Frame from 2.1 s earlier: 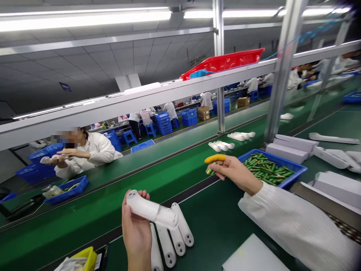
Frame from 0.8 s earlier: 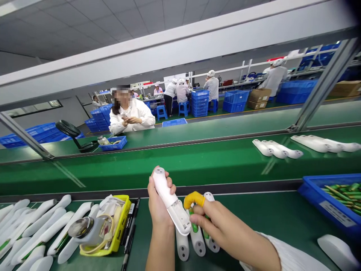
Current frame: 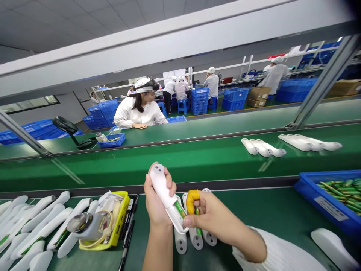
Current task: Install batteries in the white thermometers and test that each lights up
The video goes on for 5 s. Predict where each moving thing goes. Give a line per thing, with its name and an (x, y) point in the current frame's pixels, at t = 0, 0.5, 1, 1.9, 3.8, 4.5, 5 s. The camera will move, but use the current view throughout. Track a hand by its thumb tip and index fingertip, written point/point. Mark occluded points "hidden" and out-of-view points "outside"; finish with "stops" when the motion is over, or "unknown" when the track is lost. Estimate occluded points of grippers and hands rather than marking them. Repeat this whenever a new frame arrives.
white thermometer: (168, 199) (170, 197) (184, 179) (199, 174) (154, 166) (145, 161) (145, 161)
bunch of white thermometers: (263, 148) (263, 148) (263, 148) (263, 148) (233, 196) (235, 222) (235, 222)
bunch of white thermometers: (309, 142) (309, 142) (309, 142) (309, 142) (309, 142) (235, 148) (226, 148)
pair of green batteries: (187, 215) (187, 205) hidden hidden hidden hidden hidden
left hand: (151, 172)/(159, 165) (149, 180)/(158, 171) (163, 170)/(172, 160) (187, 173)/(187, 169) (160, 173)/(153, 169) (170, 175)/(168, 172) (166, 174)/(164, 172)
right hand: (180, 217)/(191, 209) (183, 208)/(178, 203) (193, 190)/(186, 187) (195, 182)/(192, 190) (243, 221)/(234, 209) (241, 162)/(240, 153) (226, 158)/(224, 151)

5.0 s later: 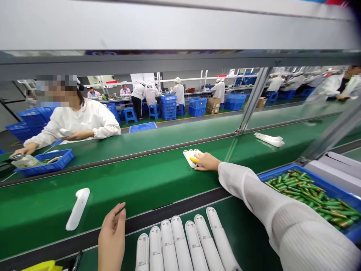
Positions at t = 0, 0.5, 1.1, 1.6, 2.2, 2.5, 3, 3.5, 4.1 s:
bunch of white thermometers: (193, 157) (187, 157) (229, 206) (246, 234) stops
left hand: (123, 209)/(123, 205) (128, 209)/(128, 204) (131, 209)/(133, 204) (157, 222)/(155, 211) outside unknown
right hand: (194, 168)/(192, 160) (192, 167)/(190, 162) (233, 228)/(227, 206) outside outside unknown

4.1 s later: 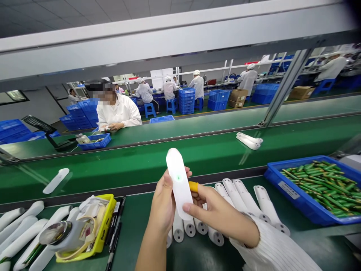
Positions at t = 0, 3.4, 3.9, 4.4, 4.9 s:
white thermometer: (180, 184) (133, 177) stops
white thermometer: hidden hidden (163, 188) (173, 198) (169, 198)
pair of green batteries: hidden hidden hidden (213, 224) (207, 216)
right hand: (182, 206)/(178, 200) (307, 172)/(309, 170) (316, 157)/(326, 159) (212, 212)/(201, 211) (198, 212)/(188, 213)

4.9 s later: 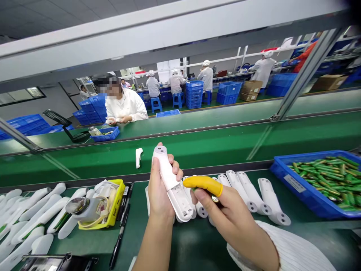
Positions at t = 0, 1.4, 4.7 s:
white thermometer: (173, 184) (172, 184) (126, 150)
white thermometer: (148, 200) (148, 200) (157, 172)
pair of green batteries: (204, 194) (186, 191) hidden
left hand: (157, 157)/(161, 145) (154, 161)/(160, 155) (141, 159)/(145, 152)
right hand: (196, 191)/(187, 192) (183, 195)/(181, 190) (223, 138)/(222, 143)

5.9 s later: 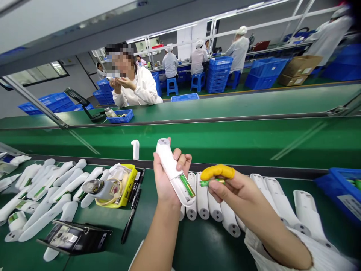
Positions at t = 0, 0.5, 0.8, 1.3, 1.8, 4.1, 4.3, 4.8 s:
white thermometer: (175, 172) (176, 179) (168, 180) (188, 165) (188, 176) (187, 155) stops
green battery: (211, 181) (194, 193) (187, 199) hidden hidden hidden hidden hidden
green battery: hidden hidden hidden hidden hidden outside (356, 137) (199, 206)
green battery: hidden hidden hidden hidden hidden outside (347, 150) (297, 167)
left hand: (159, 151)/(173, 145) (156, 163)/(177, 168) (142, 168)/(167, 171) (167, 153)/(181, 146) (190, 186)/(193, 161) (175, 210)/(178, 199) (179, 192)/(165, 168) (155, 158)/(168, 152)
right hand: (204, 178)/(202, 181) (198, 194)/(191, 184) (193, 211)/(185, 192) (199, 182)/(193, 170) (208, 186)/(199, 196) outside (356, 131)/(343, 135) (212, 214)/(216, 233)

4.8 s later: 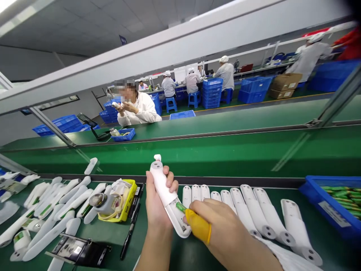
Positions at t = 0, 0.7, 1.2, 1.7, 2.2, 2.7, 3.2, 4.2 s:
white thermometer: (170, 199) (167, 193) (161, 191) (163, 194) (176, 177) (168, 188) (176, 195) (183, 193)
green battery: (182, 208) (179, 205) (173, 199) hidden hidden hidden hidden hidden
green battery: (251, 174) (193, 196) (185, 210) (175, 203) hidden hidden hidden hidden
left hand: (150, 171)/(159, 166) (148, 169)/(156, 165) (139, 173)/(148, 168) (143, 179)/(155, 176) (168, 171)/(170, 155) (159, 199)/(169, 177) (155, 193)/(181, 175) (167, 192)/(187, 176)
right hand: (190, 214)/(193, 229) (190, 191)/(191, 189) (188, 213)/(186, 214) (178, 204)/(171, 199) (186, 190)/(181, 190) (183, 196)/(182, 211) (286, 163)/(304, 177) (190, 195)/(196, 220)

